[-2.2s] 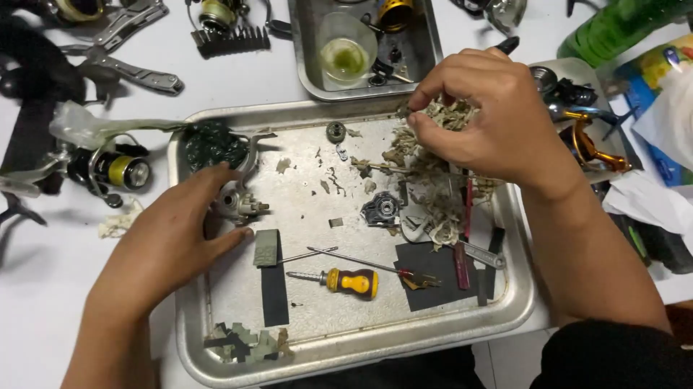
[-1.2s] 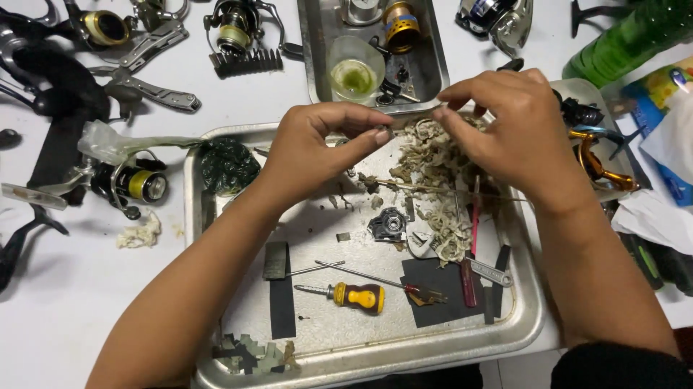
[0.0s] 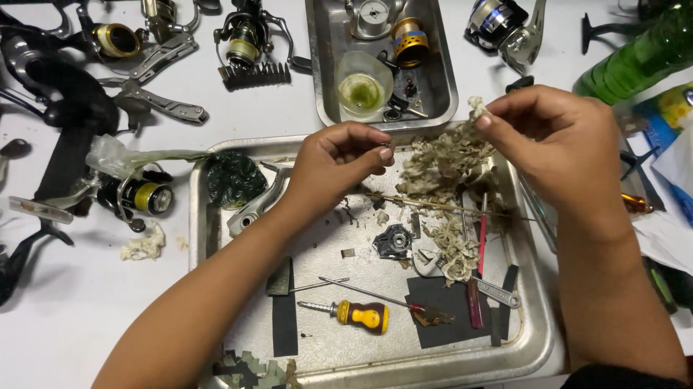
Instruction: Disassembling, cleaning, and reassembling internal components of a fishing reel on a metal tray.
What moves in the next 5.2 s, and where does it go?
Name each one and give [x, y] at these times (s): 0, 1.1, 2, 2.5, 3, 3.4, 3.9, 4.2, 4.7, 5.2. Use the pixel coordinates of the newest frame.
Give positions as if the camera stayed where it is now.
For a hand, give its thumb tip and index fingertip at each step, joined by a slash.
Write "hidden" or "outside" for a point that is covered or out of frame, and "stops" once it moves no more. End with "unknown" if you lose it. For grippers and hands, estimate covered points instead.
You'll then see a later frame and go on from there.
small dark metal reel part: [387, 145] [469, 148] [404, 155] [361, 161] [419, 179] hidden hidden hidden hidden hidden
small stained tissue scrap: [476, 108] [498, 114] hidden hidden hidden hidden hidden hidden hidden hidden
crumpled off-white tissue piece: hidden hidden hidden [450, 249] [468, 179] [428, 159] [414, 174] [421, 160] [413, 165] [412, 166]
left hand: [389, 154]/[387, 143] [468, 158]/[471, 147] [401, 160]/[407, 155] [365, 170]/[360, 161] [420, 192]/[418, 182] [415, 165]/[416, 150] [404, 170]/[398, 149] [417, 174]/[412, 140] [421, 178]/[415, 143] [409, 170]/[406, 145]
right hand: [477, 120]/[485, 116] [514, 105]/[517, 97] [489, 163]/[475, 149] [446, 227]/[450, 235] [487, 170]/[490, 167] [443, 153]/[433, 144] [415, 182]/[414, 166] [420, 159]/[408, 144] [427, 160]/[414, 150] [418, 171]/[413, 160]

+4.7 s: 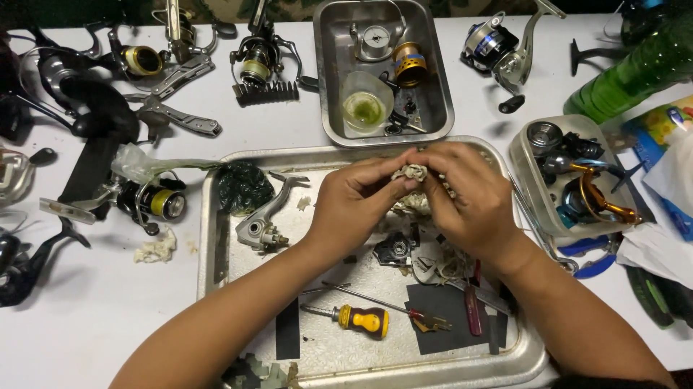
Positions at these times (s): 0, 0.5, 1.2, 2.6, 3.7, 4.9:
crumpled off-white tissue piece: [410, 173] [409, 174] [403, 170] [396, 173] stops
left hand: [417, 185]/[411, 153] [406, 177]/[404, 155] [406, 178]/[409, 154] [404, 183]/[402, 159] stops
right hand: [423, 169]/[411, 160] [414, 178]/[409, 168] [412, 170]/[414, 169] [409, 171]/[402, 162] [403, 172]/[403, 161] [412, 164]/[410, 152]

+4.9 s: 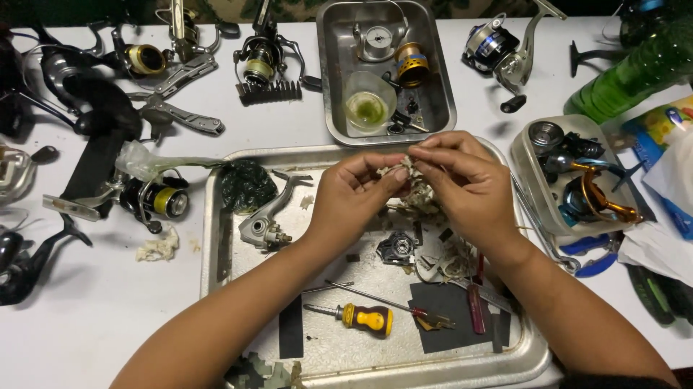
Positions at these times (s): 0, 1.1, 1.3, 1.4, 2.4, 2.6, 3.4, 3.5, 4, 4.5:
crumpled off-white tissue piece: [401, 170] [411, 190] [406, 187] [406, 188] [410, 178] [411, 176] [410, 171] [408, 177] [403, 171] [409, 171]
left hand: [406, 178]/[402, 159] [402, 177]/[403, 163] [395, 172]/[398, 170] [396, 171]/[398, 166] [403, 178]/[409, 167] [397, 168]/[404, 161] [397, 169]/[396, 150] [399, 169]/[396, 149] [392, 167]/[388, 129] [391, 168]/[387, 134]
right hand: [417, 162]/[415, 151] [411, 173]/[414, 164] [410, 175]/[415, 167] [410, 175]/[414, 167] [410, 171]/[410, 166] [416, 164]/[413, 156] [402, 178]/[405, 166] [406, 174]/[404, 165] [403, 174]/[404, 167] [406, 176]/[407, 160]

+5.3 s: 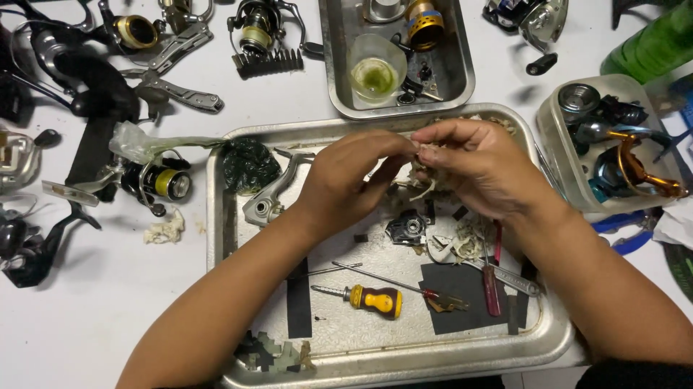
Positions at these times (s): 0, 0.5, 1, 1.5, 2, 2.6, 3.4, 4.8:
small dark metal reel part: [412, 143] [414, 144] [409, 141] [404, 137] [394, 132] [394, 131] [394, 130] [385, 127]
crumpled off-white tissue piece: [423, 168] [421, 157] [420, 156] [424, 144] [432, 135] [410, 148] [469, 121] hidden
left hand: [409, 156]/[419, 151] [409, 147]/[409, 128] [413, 154]/[416, 147] [400, 145]/[397, 131] [388, 135]/[387, 120] [412, 149]/[406, 117] [389, 134]/[377, 81] [376, 121]/[393, 114]
right hand: [424, 159]/[419, 143] [418, 152]/[420, 145] [425, 151]/[422, 139] [419, 149]/[428, 120] [440, 137]/[440, 121] [420, 151]/[416, 145] [473, 124]/[471, 120] [394, 142]/[395, 124]

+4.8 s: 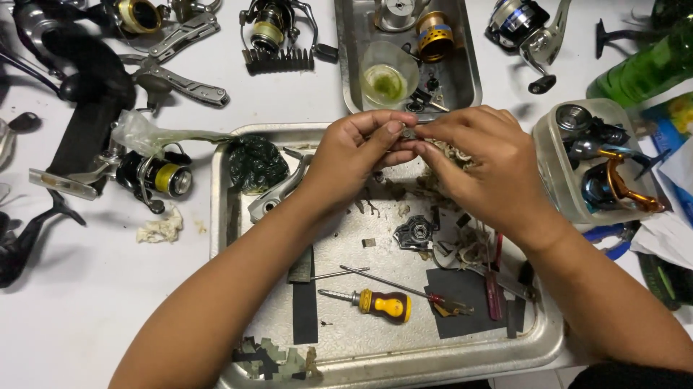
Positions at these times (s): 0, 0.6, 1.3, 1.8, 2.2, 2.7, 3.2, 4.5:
silver fishing reel body: [273, 198] [273, 198] [273, 198] [284, 207] [285, 203] [309, 189] [345, 134] [378, 186]
small dark metal reel part: [408, 133] [424, 144] [423, 183] [417, 184] [422, 190] [417, 187] [429, 176] [403, 201]
left hand: [401, 126]/[415, 121] [406, 127]/[419, 124] [237, 214]/[256, 164] [250, 229]/[297, 198] [270, 234]/[293, 211] [301, 213]/[310, 168] [372, 174]/[358, 124] [398, 217]/[395, 175]
right hand: [416, 148]/[419, 131] [436, 154]/[430, 152] [436, 183]/[417, 172] [431, 188]/[411, 166] [433, 191]/[418, 182] [425, 202]/[412, 173] [428, 192]/[427, 156] [409, 213]/[410, 200]

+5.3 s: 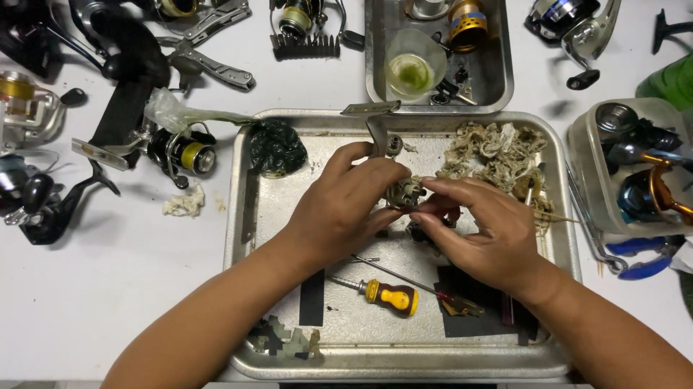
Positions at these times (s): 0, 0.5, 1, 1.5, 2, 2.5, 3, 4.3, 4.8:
silver fishing reel body: [394, 182] [386, 177] [394, 182] [395, 185] [395, 185] [403, 185] [406, 187] [412, 211] [413, 213]
left hand: [406, 206]/[409, 173] [397, 201]/[397, 164] [402, 209]/[404, 165] [401, 213]/[404, 169] [401, 215]/[404, 174] [411, 221]/[422, 202] [410, 222]/[424, 202] [405, 255]/[426, 217] [406, 257]/[425, 216]
right hand: [414, 210]/[421, 181] [420, 208]/[425, 182] [426, 209]/[423, 198] [424, 207]/[415, 203] [425, 209]/[416, 212] [423, 207]/[422, 205] [426, 207]/[424, 207] [422, 222]/[424, 218] [424, 222]/[425, 219]

